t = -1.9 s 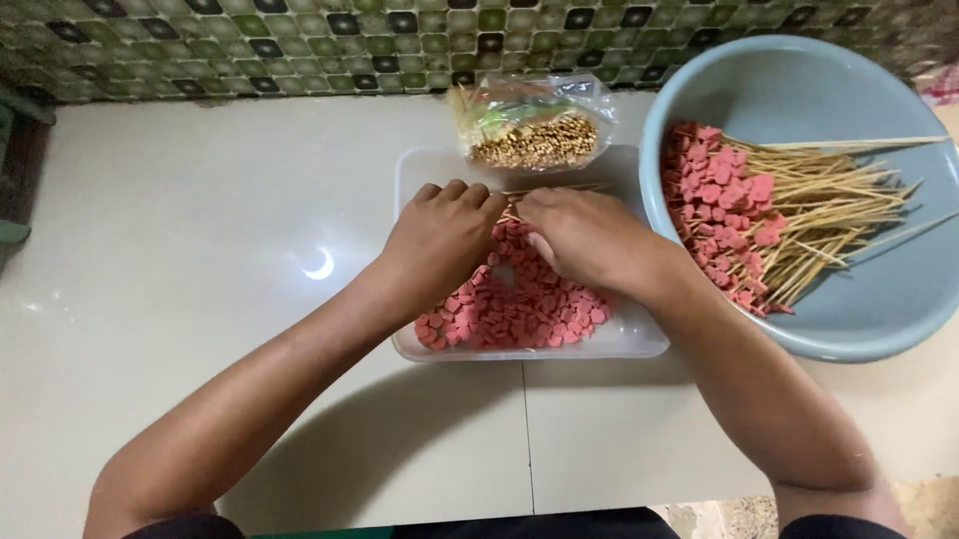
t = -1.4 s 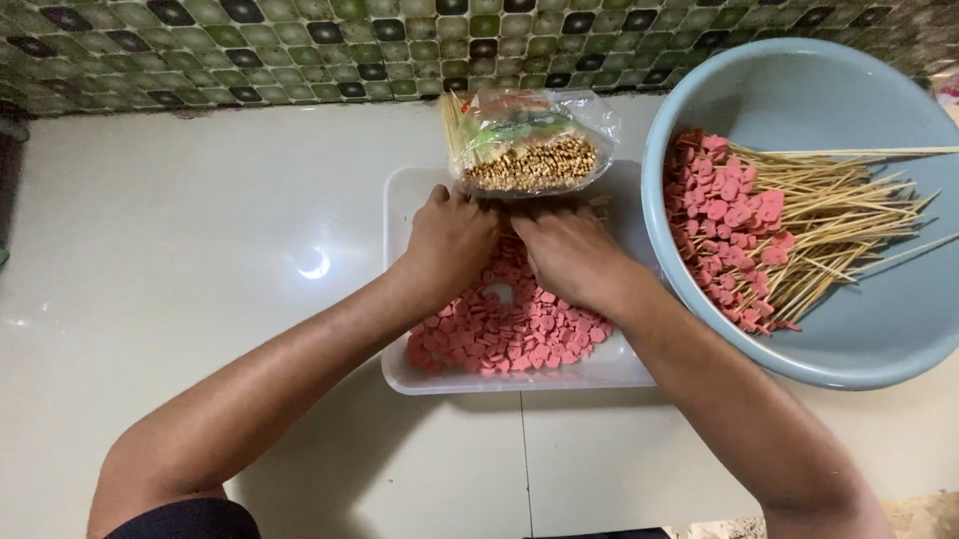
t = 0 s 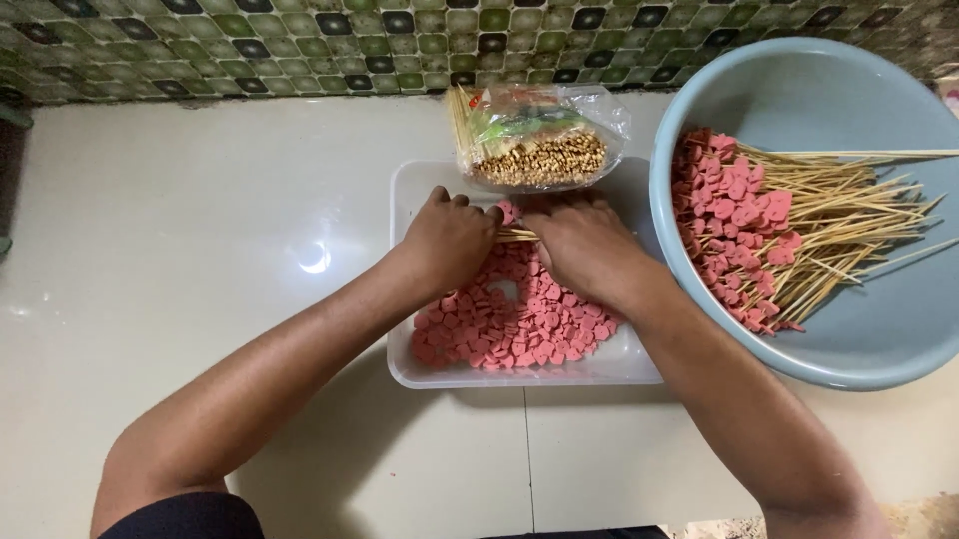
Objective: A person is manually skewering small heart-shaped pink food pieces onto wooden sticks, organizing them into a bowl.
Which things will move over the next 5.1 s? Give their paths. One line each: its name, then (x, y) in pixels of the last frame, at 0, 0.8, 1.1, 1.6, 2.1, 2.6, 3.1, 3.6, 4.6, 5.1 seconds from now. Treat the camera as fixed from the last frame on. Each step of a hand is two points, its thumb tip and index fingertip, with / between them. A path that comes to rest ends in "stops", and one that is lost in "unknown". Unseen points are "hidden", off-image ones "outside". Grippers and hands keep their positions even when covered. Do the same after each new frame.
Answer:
bunch of skewers tipped with pink pieces: (514, 235) (560, 247) (751, 264) outside outside (950, 210) hidden hidden hidden hidden
left hand: (474, 236)/(481, 225) (480, 243)/(481, 231) (597, 250)/(595, 238) (769, 249)/(766, 235) (804, 234)/(802, 226) (793, 267)/(825, 225) (819, 301)/(854, 226) (668, 273)/(685, 211) (484, 153)/(492, 99) (483, 119)/(492, 70)
right hand: (543, 247)/(531, 240) (543, 250)/(532, 220) (676, 259)/(659, 230) (880, 248)/(849, 225) (881, 236)/(870, 212) (870, 241)/(847, 233) (881, 253)/(870, 223) (732, 253)/(728, 218) (531, 159)/(527, 146) (510, 169)/(517, 144)

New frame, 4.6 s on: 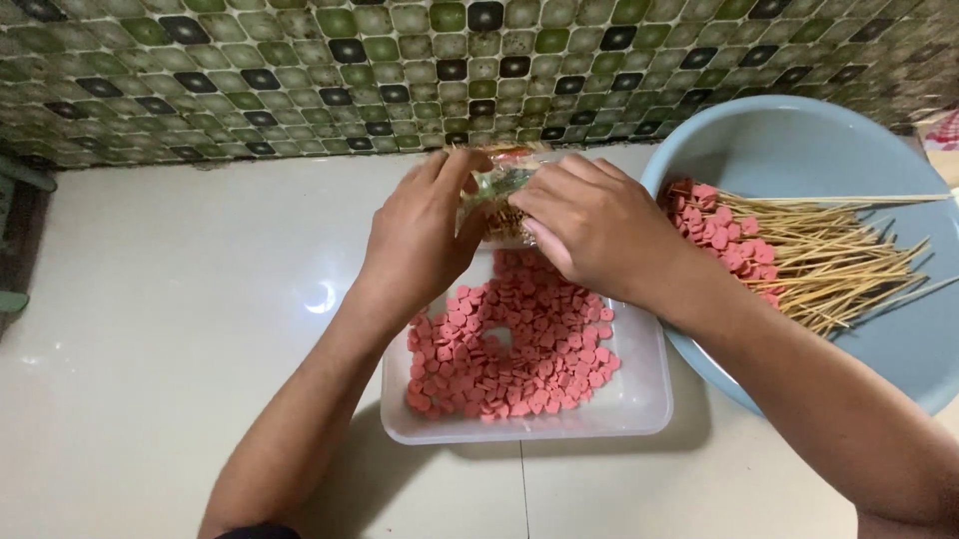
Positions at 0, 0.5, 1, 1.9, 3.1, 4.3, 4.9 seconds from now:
bunch of bare wooden skewers: hidden hidden hidden (495, 212) (534, 254) (627, 321) (565, 321)
left hand: (480, 215)/(485, 168) (477, 187)/(484, 145) (473, 182)/(483, 143) (507, 219)/(514, 185) (540, 244)/(550, 245) (510, 322)/(543, 300) (481, 333)/(510, 308)
right hand: (523, 221)/(519, 208) (504, 229)/(510, 206) (504, 213)/(509, 208) (514, 215)/(522, 214) (506, 225)/(505, 208) (581, 336)/(562, 315) (575, 328)/(581, 308)

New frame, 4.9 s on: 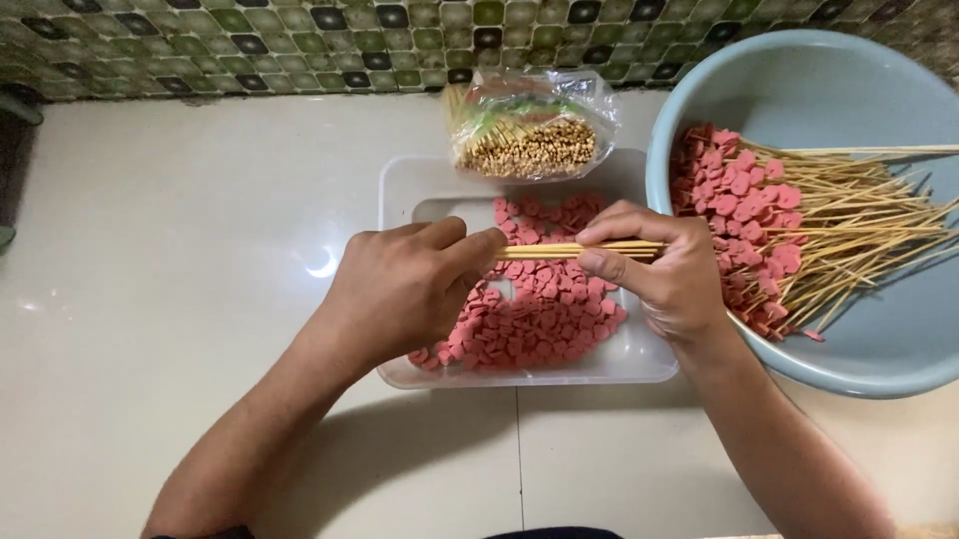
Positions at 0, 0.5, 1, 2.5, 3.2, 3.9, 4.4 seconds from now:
bunch of bare wooden skewers: (566, 250) (526, 272) (520, 280) (551, 264) (541, 267) (551, 253) (554, 254)
left hand: (474, 261)/(507, 236) (497, 276)/(496, 274) (437, 190)/(486, 161) (489, 314)/(504, 314) (478, 306)/(485, 300) (490, 283)/(497, 269) (482, 269)/(482, 240)
right hand: (578, 258)/(584, 237) (539, 289)/(526, 266) (539, 297)/(547, 294) (553, 277)/(551, 296) (549, 281)/(530, 282) (561, 272)/(541, 257) (554, 272)/(542, 254)

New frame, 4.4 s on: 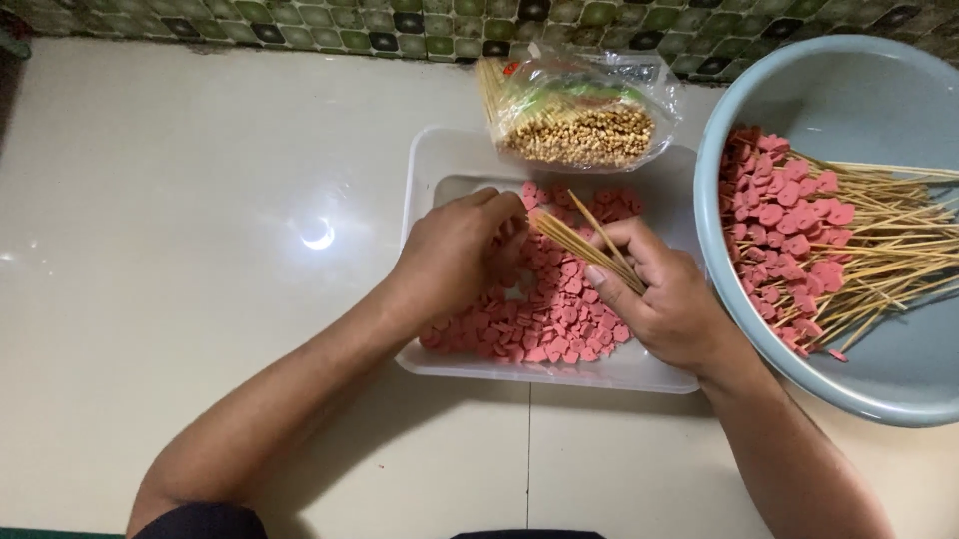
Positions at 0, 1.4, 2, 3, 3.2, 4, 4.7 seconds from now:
bunch of bare wooden skewers: (595, 252) (603, 230) (606, 234) (609, 234) (608, 235) (608, 225) (651, 207)
left hand: (513, 260)/(516, 229) (525, 205)/(525, 191) (527, 202)/(529, 188) (540, 213)/(539, 199) (528, 199)/(538, 185) (547, 230)/(558, 234) (500, 206)/(499, 214)
right hand: (593, 271)/(582, 250) (602, 256)/(592, 249) (596, 262)/(591, 249) (596, 259)/(590, 251) (596, 259)/(588, 249) (593, 247)/(581, 257) (642, 222)/(628, 216)

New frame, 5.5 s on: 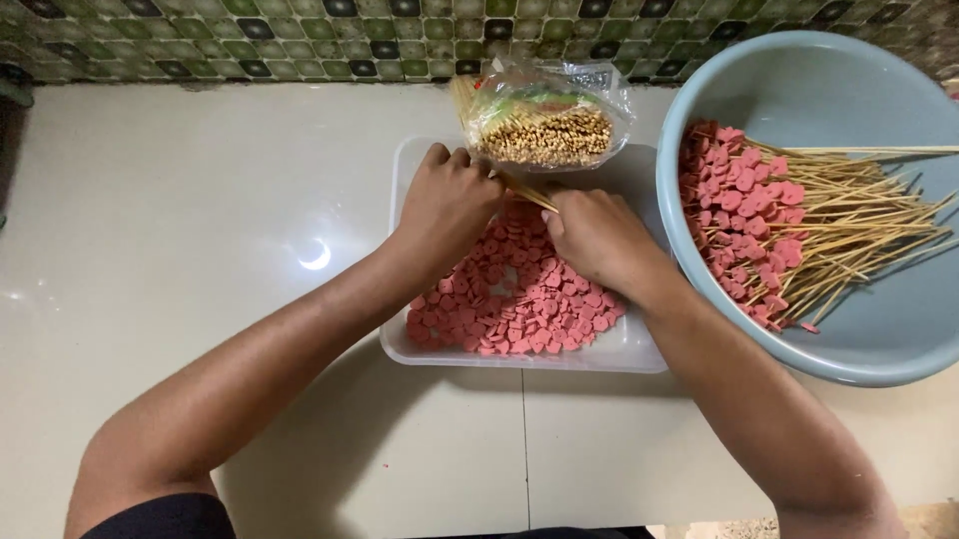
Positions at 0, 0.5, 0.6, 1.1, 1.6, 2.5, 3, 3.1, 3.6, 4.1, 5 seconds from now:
bunch of bare wooden skewers: (536, 198) (509, 216) (521, 235) (547, 226) (549, 223) (558, 216) (579, 214) stops
left hand: (482, 194)/(489, 192) (443, 248)/(453, 244) (457, 264)/(459, 260) (474, 287)/(502, 284) (484, 285)/(494, 279) (497, 180)/(502, 170) (500, 180)/(503, 168) (500, 180)/(503, 167) (501, 181)/(502, 166) (508, 186)/(503, 172) (511, 193)/(507, 179)
right hand: (551, 230)/(560, 250) (519, 239)/(504, 236) (527, 254)/(507, 246) (558, 249)/(538, 239) (560, 247)/(540, 247) (573, 243)/(554, 226) (576, 238)/(571, 226) (575, 238)/(572, 226) (571, 239)/(564, 229) stops

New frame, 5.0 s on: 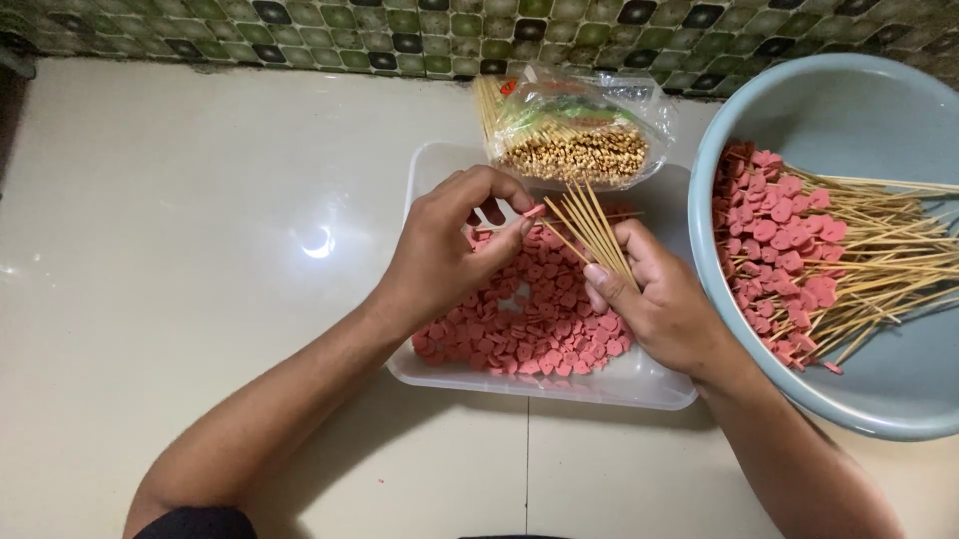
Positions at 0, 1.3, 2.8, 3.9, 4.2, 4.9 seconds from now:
bunch of bare wooden skewers: (598, 237) (589, 233) (560, 224) (569, 257) (566, 265) (569, 256)
pink heart-shaped food piece: (533, 213) hidden hidden (453, 225) stops
single wooden skewer: (569, 246) hidden (527, 227) (542, 228) stops
left hand: (530, 220)/(527, 205) (536, 240)/(557, 245) (488, 225)/(488, 231) (487, 307)/(493, 300) (498, 294)/(503, 281) (507, 332)/(512, 321)
right hand: (591, 267)/(581, 261) (589, 265)/(572, 265) (580, 250)/(580, 265) (578, 284)/(556, 258) (572, 292)/(551, 270) (577, 286)/(557, 275)

